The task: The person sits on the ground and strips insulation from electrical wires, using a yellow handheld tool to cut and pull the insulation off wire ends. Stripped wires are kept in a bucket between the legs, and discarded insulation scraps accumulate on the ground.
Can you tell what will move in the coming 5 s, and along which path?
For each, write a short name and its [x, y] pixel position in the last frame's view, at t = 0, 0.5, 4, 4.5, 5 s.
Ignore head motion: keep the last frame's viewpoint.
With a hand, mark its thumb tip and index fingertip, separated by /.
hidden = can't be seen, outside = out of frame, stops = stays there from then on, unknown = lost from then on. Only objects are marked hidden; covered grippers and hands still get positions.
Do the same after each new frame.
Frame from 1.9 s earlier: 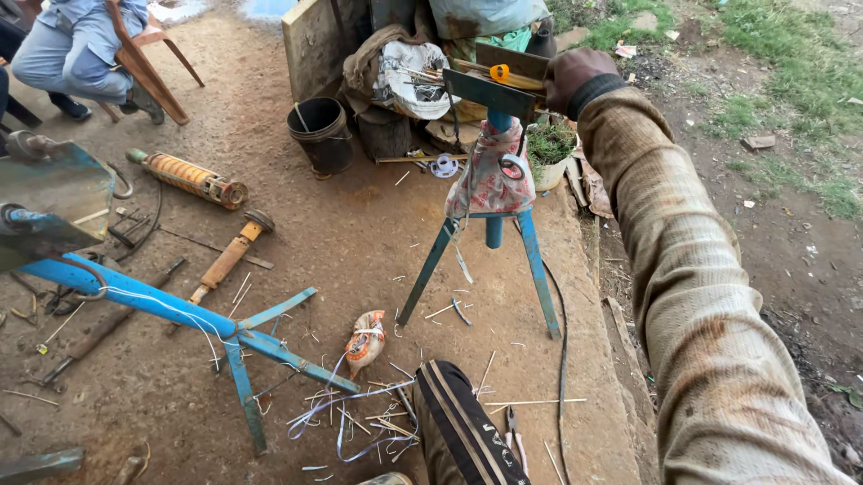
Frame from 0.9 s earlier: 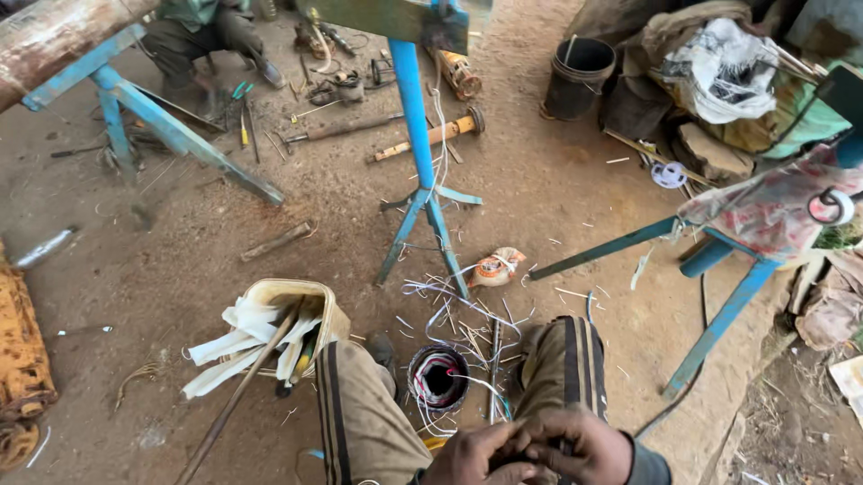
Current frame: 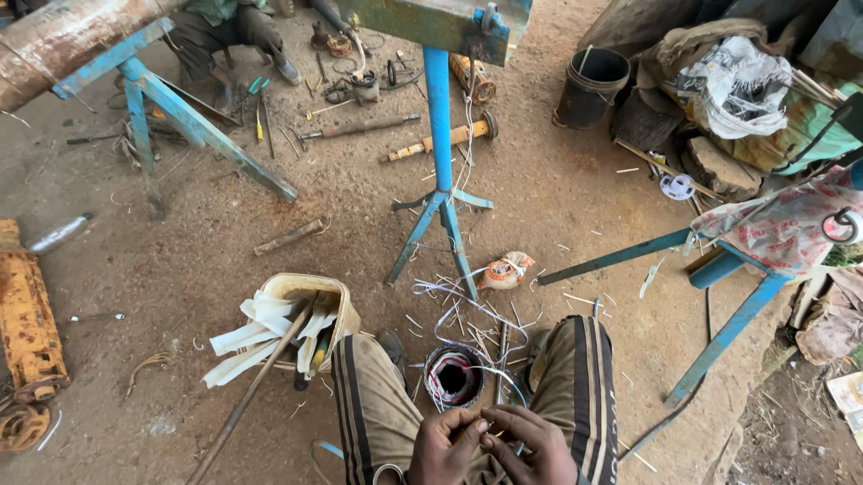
yellow utility knife: [508, 437] [496, 420] outside outside outside
grey electrical cable: hidden [507, 456] hidden outside outside
left hand: [477, 427]/[482, 427] [487, 429]/[494, 420] outside outside outside
right hand: [489, 442]/[489, 413] [508, 414]/[499, 407] unknown

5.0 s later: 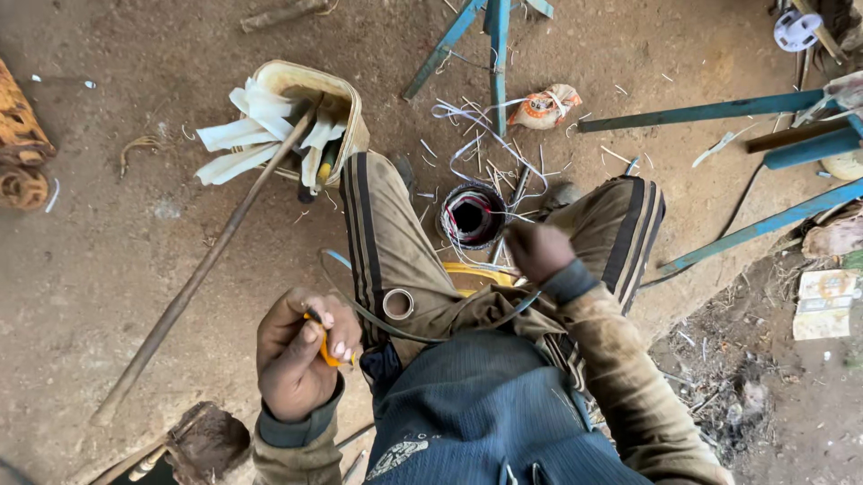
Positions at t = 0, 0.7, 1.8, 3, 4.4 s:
yellow utility knife: [324, 341] [462, 257] [459, 286] [466, 283] [490, 281]
small roll of tape: [398, 304] [398, 304] [398, 304] [398, 304] outside
left hand: [304, 332]/[320, 326] [469, 269]/[462, 267] [467, 279]/[466, 277] [471, 266]/[475, 278] [496, 265]/[495, 278]
right hand: [503, 236]/[506, 238] [484, 265]/[468, 253] [492, 286]/[482, 286] [484, 276]/[476, 269] outside

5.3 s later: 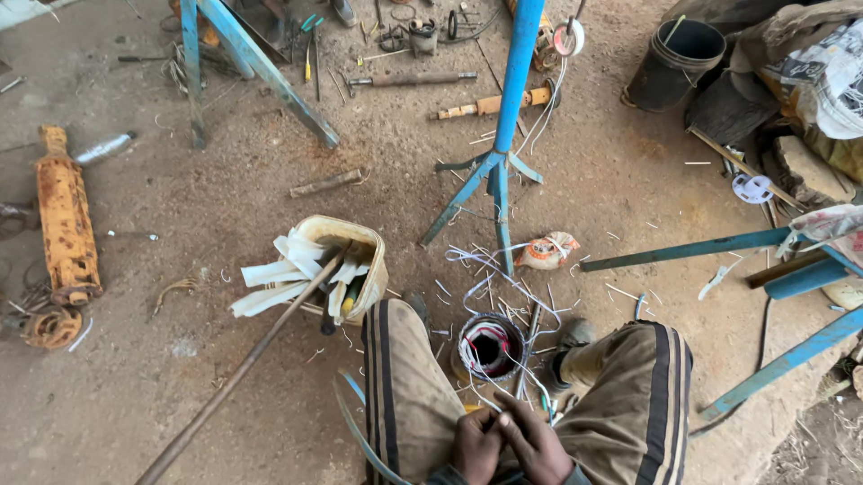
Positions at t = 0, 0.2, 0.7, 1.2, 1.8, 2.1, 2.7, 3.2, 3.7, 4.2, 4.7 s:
yellow utility knife: [507, 416] [507, 411] [494, 360] [503, 378] [490, 403] [490, 397] [485, 433] [489, 434] [486, 433] [477, 439] [484, 392]
white sleeved lead wire: [491, 404] [491, 388] [504, 350] [503, 361] [483, 382] [482, 377] [479, 400] [477, 405] [473, 412] [477, 418] [474, 421]
left hand: [507, 411]/[508, 426] [506, 394]/[507, 407] [492, 340]/[499, 348] [502, 355]/[504, 370] [491, 384]/[496, 392] [490, 382]/[496, 389] [489, 418]/[495, 417] [492, 422]/[497, 423] [489, 443]/[487, 451] [477, 441]/[479, 445] [487, 393]/[484, 396]
right hand: [505, 419]/[497, 395] [522, 389]/[513, 368] [520, 381]/[525, 351] [527, 390]/[534, 382] [507, 404]/[502, 411] [509, 398]/[512, 399] [508, 423]/[501, 403] [504, 426]/[496, 411] [504, 421]/[499, 411] [501, 425]/[497, 417] [496, 429]/[496, 413]

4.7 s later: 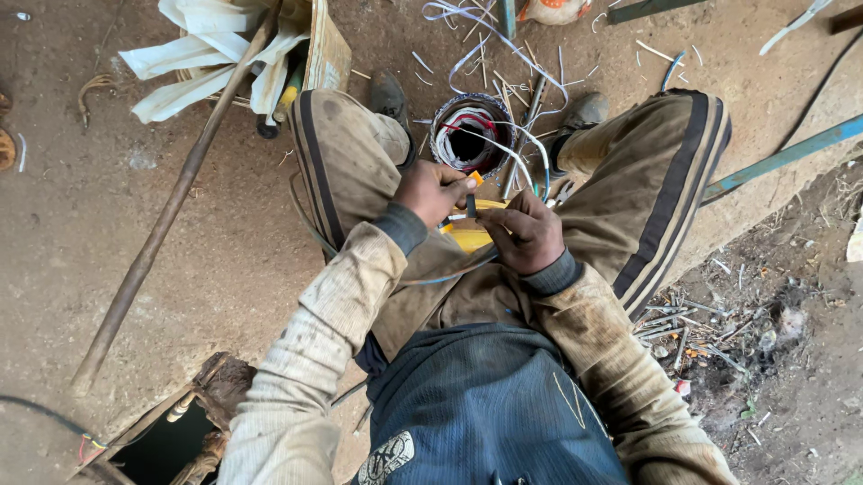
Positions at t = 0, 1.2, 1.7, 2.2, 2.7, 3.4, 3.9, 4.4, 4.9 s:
yellow utility knife: [473, 183] [485, 221] [476, 232] [489, 188] [483, 193] [472, 222] [495, 223] [460, 212] [459, 189]
white sleeved lead wire: [458, 217] [472, 203] [476, 204] [480, 206] [474, 212] [482, 207] [489, 193] [496, 198] [485, 182]
left hand: [477, 184]/[474, 187] [492, 234]/[493, 228] [475, 235]/[481, 237] [489, 176]/[488, 177] [484, 173]/[476, 177] [468, 212]/[457, 194] [499, 238]/[488, 218] [479, 197]/[486, 199] [495, 158]/[491, 162]
right hand: [485, 224]/[485, 208] [503, 211]/[494, 216] [513, 204]/[507, 200] [508, 214]/[504, 200] [500, 217]/[485, 203] [511, 212]/[503, 218] [519, 197]/[515, 202] [511, 206]/[511, 210] [510, 204]/[493, 175]

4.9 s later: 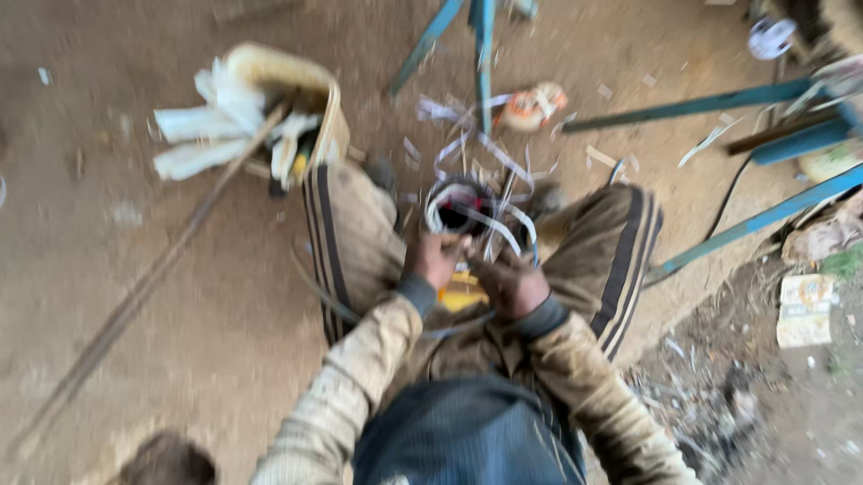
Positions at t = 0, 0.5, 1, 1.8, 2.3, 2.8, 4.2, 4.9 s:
yellow utility knife: [441, 264] [440, 248] [443, 281] [458, 281] [453, 304] [459, 265] [458, 275] [453, 280]
white sleeved lead wire: [465, 258] [456, 245] [451, 263] [457, 253] [454, 274] [466, 269] [448, 249] [457, 246]
left hand: [472, 239]/[469, 242] [456, 221]/[457, 238] [443, 243]/[447, 261] [466, 283]/[468, 283] [455, 303]/[456, 305] [467, 247]/[461, 246] [450, 266]/[445, 238] [456, 282]/[457, 288]
right hand: [486, 278]/[473, 253] [475, 277]/[462, 261] [462, 269]/[462, 270] [477, 257]/[476, 263] [485, 272]/[479, 269] [479, 278]/[483, 269] [462, 258]/[459, 264] [475, 251]/[471, 251]

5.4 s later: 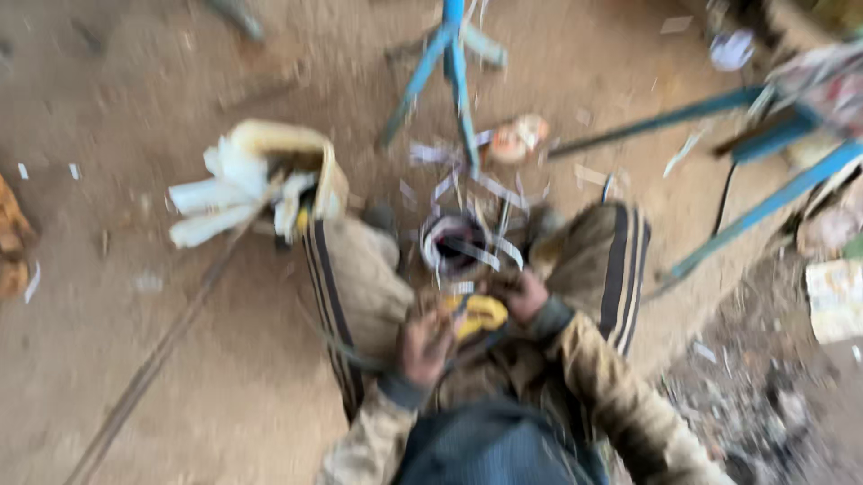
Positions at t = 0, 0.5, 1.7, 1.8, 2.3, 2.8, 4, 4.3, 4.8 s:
yellow utility knife: [453, 310] [464, 289] [439, 307] [441, 307] [465, 321] [460, 323] [462, 308] [452, 300] [453, 291]
white sleeved lead wire: [465, 287] [469, 297] [451, 303] [449, 301] [456, 292] [458, 289] [474, 310] [470, 303] [464, 291]
left hand: [456, 317]/[456, 317] [465, 269]/[463, 268] [432, 273]/[437, 298] [446, 293]/[446, 306] [470, 308]/[472, 298] [462, 320]/[464, 327] [465, 286]/[467, 285] [458, 272]/[463, 273] [456, 262]/[462, 268]
right hand: [484, 291]/[477, 288] [481, 297]/[487, 294] [461, 308]/[463, 304] [461, 304]/[463, 301] [471, 295]/[474, 299] [478, 286]/[477, 291] [484, 314]/[485, 306] [480, 304]/[467, 290] [484, 302]/[467, 289]

